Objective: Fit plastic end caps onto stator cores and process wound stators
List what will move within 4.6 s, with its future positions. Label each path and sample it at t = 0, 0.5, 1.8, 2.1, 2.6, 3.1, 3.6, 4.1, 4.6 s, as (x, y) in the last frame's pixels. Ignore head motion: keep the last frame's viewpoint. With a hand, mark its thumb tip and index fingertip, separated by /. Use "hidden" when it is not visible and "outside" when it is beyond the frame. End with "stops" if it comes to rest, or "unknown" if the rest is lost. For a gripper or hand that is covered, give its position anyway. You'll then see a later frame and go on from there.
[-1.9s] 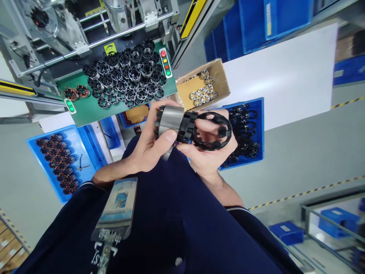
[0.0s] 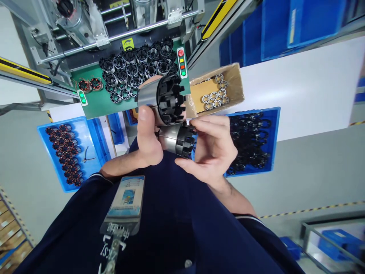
steel stator core: (152, 98) (143, 98) hidden (132, 118) (126, 99) (127, 89) (127, 89) (122, 93) (116, 95)
steel stator core: (170, 139) (164, 136) hidden (138, 117) hidden hidden hidden hidden hidden
black plastic end cap: (171, 99) (162, 98) (159, 123) (132, 118) (126, 99) hidden hidden hidden hidden
black plastic end cap: (186, 142) (179, 137) (158, 144) hidden hidden hidden hidden hidden hidden
left hand: (122, 104)/(158, 95) (111, 102)/(182, 88) unknown
right hand: (168, 162)/(191, 121) (175, 148)/(179, 135) (156, 144)/(138, 90) (169, 131)/(162, 116) (151, 145)/(147, 139) (153, 141)/(150, 135) (155, 137)/(152, 131) (158, 134)/(156, 128) (182, 133)/(181, 128)

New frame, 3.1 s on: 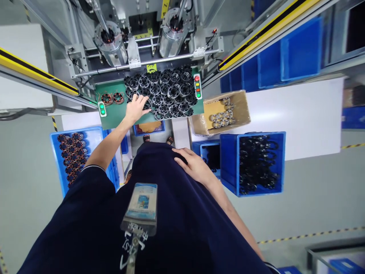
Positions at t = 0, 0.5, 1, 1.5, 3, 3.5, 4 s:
steel stator core: (146, 104) (146, 104) (140, 107) (135, 109) hidden hidden hidden
steel stator core: hidden hidden hidden hidden (221, 113) (225, 130) (226, 135)
steel stator core: hidden hidden hidden hidden hidden (219, 138) (221, 148)
left hand: (152, 111)/(148, 99) (150, 110)/(149, 98) (144, 110)/(138, 99) (139, 113)/(131, 105) (221, 122)/(219, 115) (228, 122)/(222, 133) (230, 124)/(227, 137)
right hand: (175, 158)/(169, 150) (176, 153)/(171, 147) (178, 151)/(173, 144) (199, 151)/(196, 145) (232, 168)/(225, 163) (234, 153)/(232, 146) (264, 151)/(264, 148)

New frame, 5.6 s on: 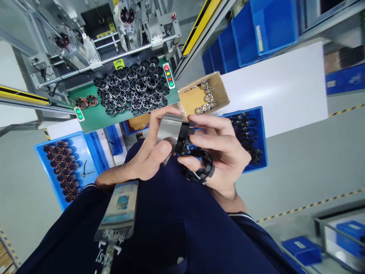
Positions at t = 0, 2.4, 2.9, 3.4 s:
steel stator core: (169, 132) (153, 107) (157, 121) (174, 133)
steel stator core: (167, 158) (160, 137) (177, 146) (168, 151)
black plastic end cap: (184, 139) (166, 106) (160, 114) hidden
black plastic end cap: (197, 165) (173, 137) (180, 138) hidden
left hand: (178, 134)/(175, 115) (161, 94)/(165, 112) (161, 117)/(150, 112) (173, 121)/(178, 134)
right hand: (176, 161)/(191, 138) (155, 157)/(168, 134) (168, 159)/(176, 129) (179, 145)/(177, 138)

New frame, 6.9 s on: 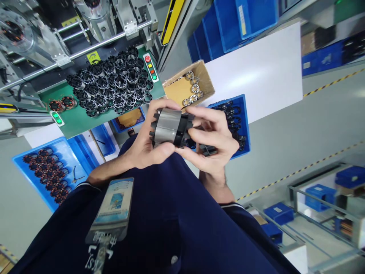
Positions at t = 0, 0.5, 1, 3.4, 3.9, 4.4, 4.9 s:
steel stator core: (168, 127) (166, 131) (163, 137) (107, 96) (116, 103) (99, 118) (80, 128)
steel stator core: hidden hidden hidden (141, 134) (142, 140) (125, 149) (101, 152)
black plastic end cap: (155, 127) (153, 130) (151, 135) hidden hidden hidden hidden
black plastic end cap: (184, 130) (183, 133) (181, 141) (119, 94) (131, 99) (110, 114) (88, 124)
black plastic end cap: (208, 148) (208, 149) (205, 158) (147, 141) (150, 141) (134, 150) (102, 153)
left hand: (177, 144)/(174, 110) (170, 177)/(177, 114) (168, 181)/(176, 119) (190, 134)/(200, 117) (100, 111)/(174, 110) (58, 115)/(106, 108) (62, 122)/(94, 129)
right hand: (171, 154)/(184, 134) (172, 158)/(192, 134) (168, 157)/(175, 151) (140, 161)/(146, 144) (147, 160)/(150, 144) (134, 162)/(130, 153) (107, 169)/(93, 156)

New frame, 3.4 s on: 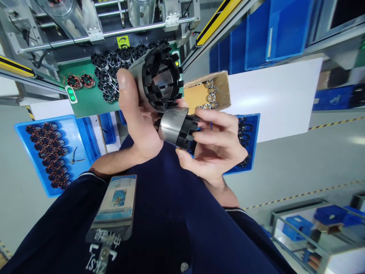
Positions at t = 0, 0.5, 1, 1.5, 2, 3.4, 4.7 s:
steel stator core: (149, 78) (161, 86) (139, 98) (112, 105) (127, 123) hidden hidden
steel stator core: (172, 126) (177, 132) (157, 137) (128, 135) (129, 143) hidden hidden
black plastic end cap: (159, 122) (165, 127) hidden hidden hidden hidden hidden
black plastic end cap: (163, 78) (181, 85) (153, 96) (123, 102) hidden hidden hidden
black plastic end cap: (188, 132) (192, 133) (170, 139) (134, 136) hidden hidden hidden
left hand: (254, 133)/(242, 121) (157, 87)/(214, 109) (99, 84)/(148, 90) (96, 94)/(126, 110) (122, 118)/(139, 117) (153, 119)/(152, 117) (205, 110)/(207, 103)
right hand: (170, 153)/(193, 136) (178, 153)/(196, 136) (162, 152)/(173, 141) (132, 154)/(128, 136) (115, 136)/(119, 103) (219, 131)/(217, 130) (205, 148)/(203, 140)

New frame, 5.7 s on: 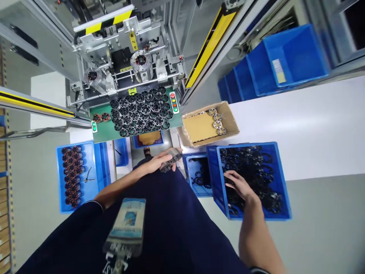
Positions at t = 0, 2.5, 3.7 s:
steel stator core: (174, 155) (147, 149) (143, 156)
steel stator core: (165, 165) (143, 174) (136, 181)
black plastic end cap: hidden (164, 167) (160, 174)
left hand: (173, 156)/(181, 152) (136, 151)/(161, 143) (134, 167)/(156, 145)
right hand: (223, 174)/(227, 177) (142, 175)/(152, 145) (142, 175)/(149, 150)

